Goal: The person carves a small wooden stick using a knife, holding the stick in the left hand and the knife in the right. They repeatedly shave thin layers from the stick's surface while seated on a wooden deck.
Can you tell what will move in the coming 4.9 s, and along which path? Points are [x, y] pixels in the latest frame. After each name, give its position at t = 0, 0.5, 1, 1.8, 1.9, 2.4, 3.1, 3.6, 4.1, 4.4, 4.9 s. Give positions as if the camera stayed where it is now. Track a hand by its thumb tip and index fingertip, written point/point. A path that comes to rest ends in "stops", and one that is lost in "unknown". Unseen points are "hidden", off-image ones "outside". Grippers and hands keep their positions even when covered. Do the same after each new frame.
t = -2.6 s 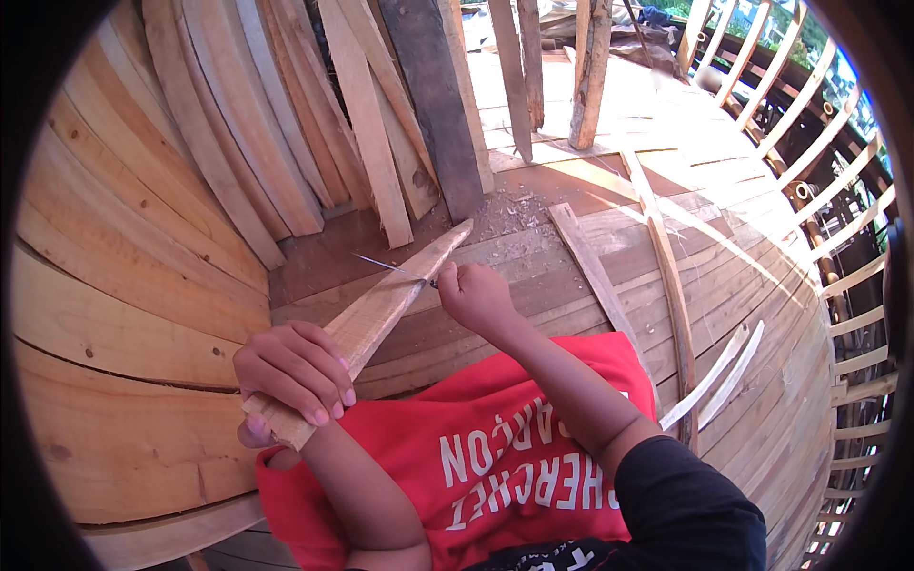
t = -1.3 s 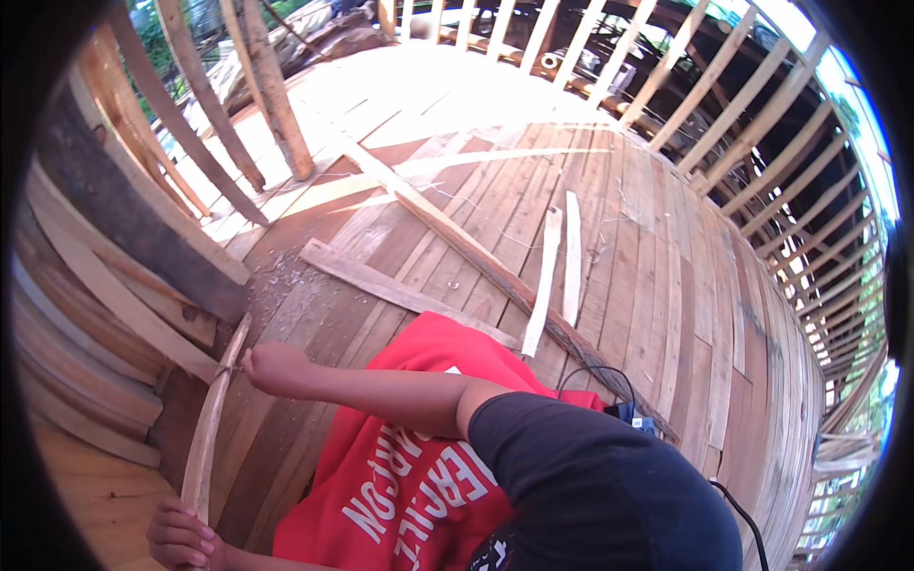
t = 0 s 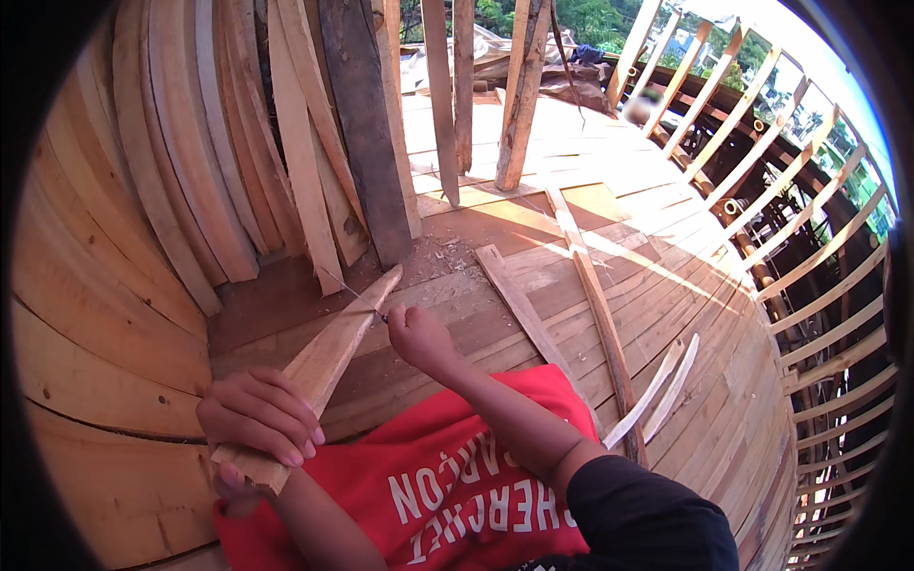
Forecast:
tapered wooden stick: [326, 357] [316, 364] [327, 358] [317, 364] [318, 363] [303, 359] [298, 354] [308, 351] [292, 358] [286, 359] [297, 355]
thin-bladed knife: [366, 303] [381, 301] [361, 301] [347, 311] [355, 307] [335, 322] [345, 291] [359, 289] [330, 299] [333, 299] [357, 288]
left hand: [235, 474]/[294, 457] [230, 479]/[287, 459] [236, 479]/[297, 456] [233, 479]/[295, 455] [219, 470]/[280, 451] [197, 452]/[258, 429] [221, 431]/[251, 368] [224, 446]/[246, 388] [213, 443]/[233, 388] stops
right hand: [402, 304]/[405, 327] [405, 301]/[409, 325] [391, 306]/[392, 334] [383, 310]/[390, 336] [392, 309]/[397, 333] [370, 319]/[379, 353] [369, 308]/[379, 334] [369, 303]/[380, 328] [355, 316]/[372, 337] [355, 319]/[375, 339] [372, 304]/[388, 326]

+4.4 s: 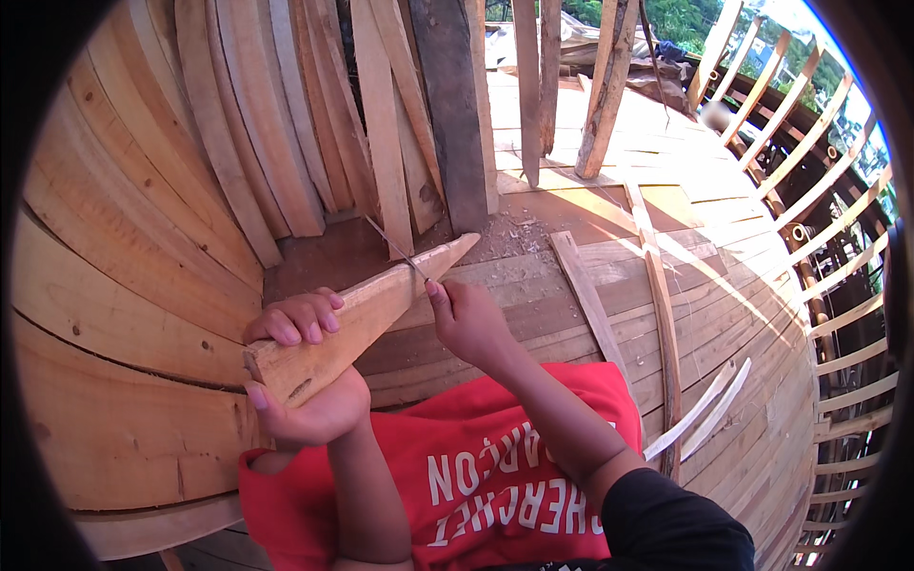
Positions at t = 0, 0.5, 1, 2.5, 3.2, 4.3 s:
tapered wooden stick: [360, 317] [373, 314] [371, 312] [368, 310] [373, 310] [402, 308]
thin-bladed knife: [410, 261] [436, 254] [439, 252] [459, 250] [426, 259] [413, 271]
left hand: [255, 394]/[291, 339] [264, 396]/[299, 340] [265, 392]/[301, 335] [267, 392]/[303, 336] [259, 385]/[293, 335] [278, 407]/[317, 351]
right hand: [431, 285]/[447, 309] [449, 273]/[461, 298] [450, 277]/[460, 297] [467, 266]/[473, 291] [443, 274]/[455, 300] [445, 277]/[456, 312]

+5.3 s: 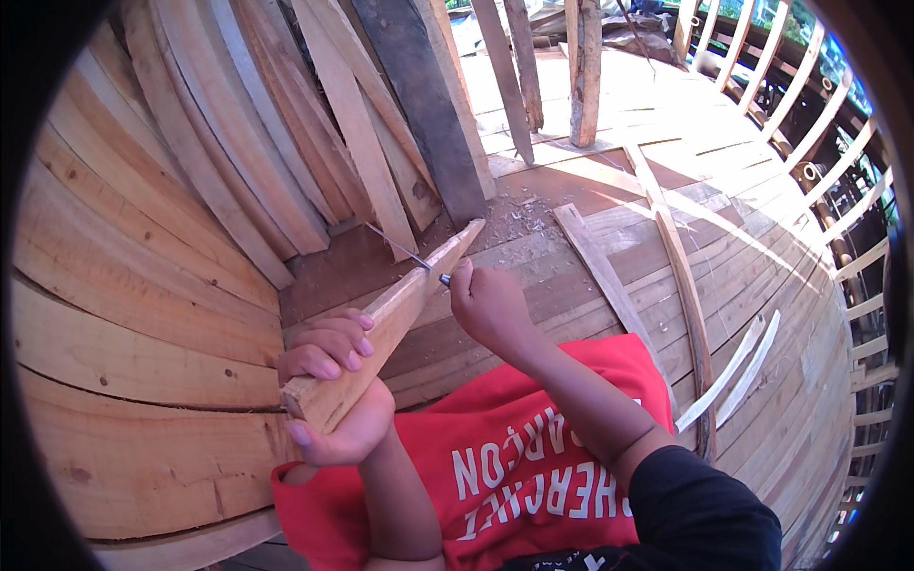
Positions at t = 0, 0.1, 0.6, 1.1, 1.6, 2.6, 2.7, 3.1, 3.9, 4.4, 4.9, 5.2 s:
tapered wooden stick: [386, 318] [393, 316] [391, 314] [375, 322] [398, 333] [387, 339] [389, 338] [384, 329] [392, 301] [390, 315] [385, 321] [373, 325]
thin-bladed knife: [423, 263] [436, 256] [451, 248] [433, 258] [458, 240] [501, 259] [511, 258] [502, 262] [450, 239] [426, 261] [397, 291] [398, 290]
left hand: [291, 435]/[330, 369] [301, 436]/[337, 367] [301, 439]/[337, 369] [292, 440]/[332, 372] [323, 420]/[362, 356] [302, 372]/[336, 336] [312, 366]/[348, 330] [310, 354]/[347, 313] [289, 373]/[349, 345] [259, 432]/[321, 410] [255, 434]/[311, 418] [247, 425]/[300, 407]
right hand: [463, 261]/[468, 293] [472, 255]/[474, 284] [476, 250]/[478, 278] [467, 256]/[469, 285] [484, 246]/[485, 271] [509, 282]/[519, 306] [517, 281]/[524, 305] [513, 275]/[511, 303] [465, 260]/[474, 295] [446, 274]/[472, 314] [423, 306]/[452, 330] [419, 306]/[444, 320]

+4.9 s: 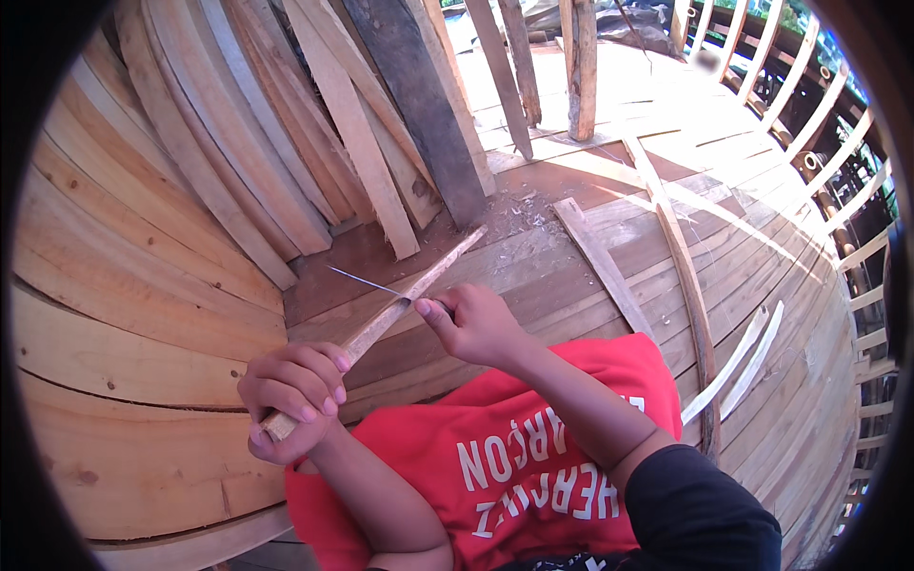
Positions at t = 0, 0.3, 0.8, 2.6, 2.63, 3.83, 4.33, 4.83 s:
thin-bladed knife: [394, 293] [396, 291] [405, 276] [407, 276] [402, 276] [425, 257] [463, 246] [410, 275]
left hand: [258, 434]/[312, 418] [250, 426]/[301, 408] [253, 428]/[309, 394] [254, 425]/[308, 384] [252, 425]/[305, 386] [257, 425]/[309, 384] stops
right hand: [420, 306]/[450, 329] [417, 307]/[442, 320] [437, 275]/[452, 317] [452, 268]/[463, 307] [450, 273]/[462, 311] [467, 253]/[477, 282] [486, 249]/[487, 282] [458, 269]/[467, 306]

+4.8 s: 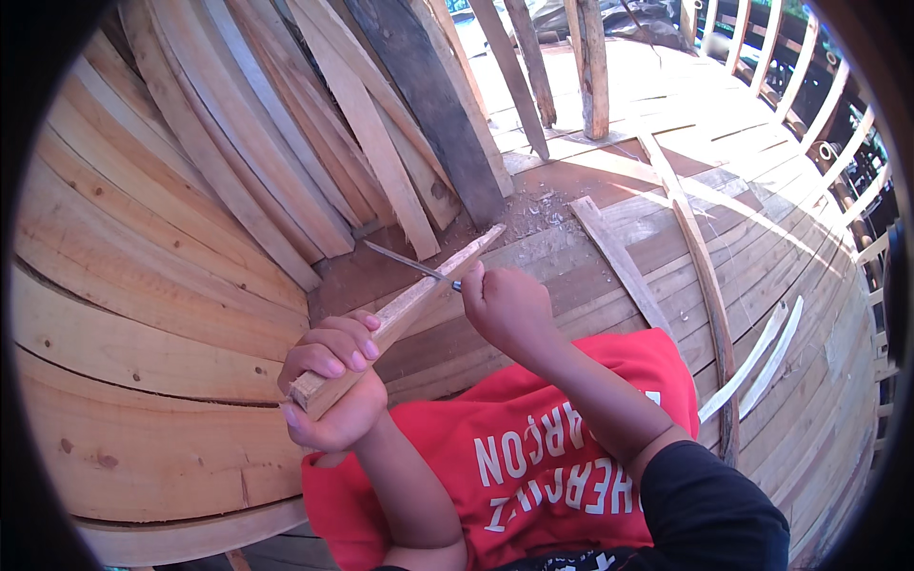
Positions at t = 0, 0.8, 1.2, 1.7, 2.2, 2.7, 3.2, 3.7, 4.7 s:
thin-bladed knife: [430, 271] [441, 263] [419, 282] [429, 270] [482, 242] [433, 279] [427, 284] [433, 273] [430, 272]
left hand: [279, 413]/[335, 369] [282, 413]/[339, 367] [276, 408]/[327, 368] [285, 409]/[335, 372] [291, 420]/[355, 369] [282, 416]/[341, 372] stops
right hand: [476, 265]/[485, 301] [476, 261]/[482, 296] [475, 268]/[484, 303] [476, 264]/[486, 300] [506, 248]/[511, 281] [479, 263]/[488, 300] [483, 267]/[496, 304] [482, 264]/[494, 301] [480, 262]/[487, 296]

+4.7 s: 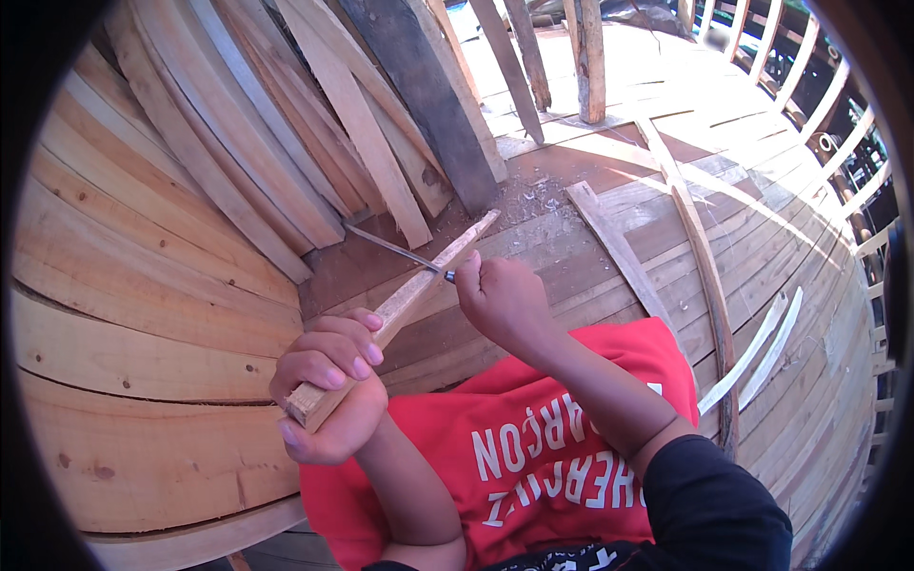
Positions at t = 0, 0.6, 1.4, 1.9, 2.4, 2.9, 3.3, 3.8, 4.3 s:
tapered wooden stick: hidden [417, 300] [393, 312] [407, 298] [373, 304] [371, 300] [367, 302] [384, 296] [356, 307]
thin-bladed knife: [423, 261] [488, 229] [452, 248] [487, 228] [438, 242] [468, 230] [418, 247] [447, 226] [458, 237]
right hand: [475, 250]/[483, 285] [513, 231]/[516, 258] [489, 242]/[495, 266] [502, 233]/[500, 260] [464, 249]/[471, 273] [466, 245]/[478, 265] [437, 264]/[453, 284] [465, 245]/[475, 266] [458, 255]/[472, 280]

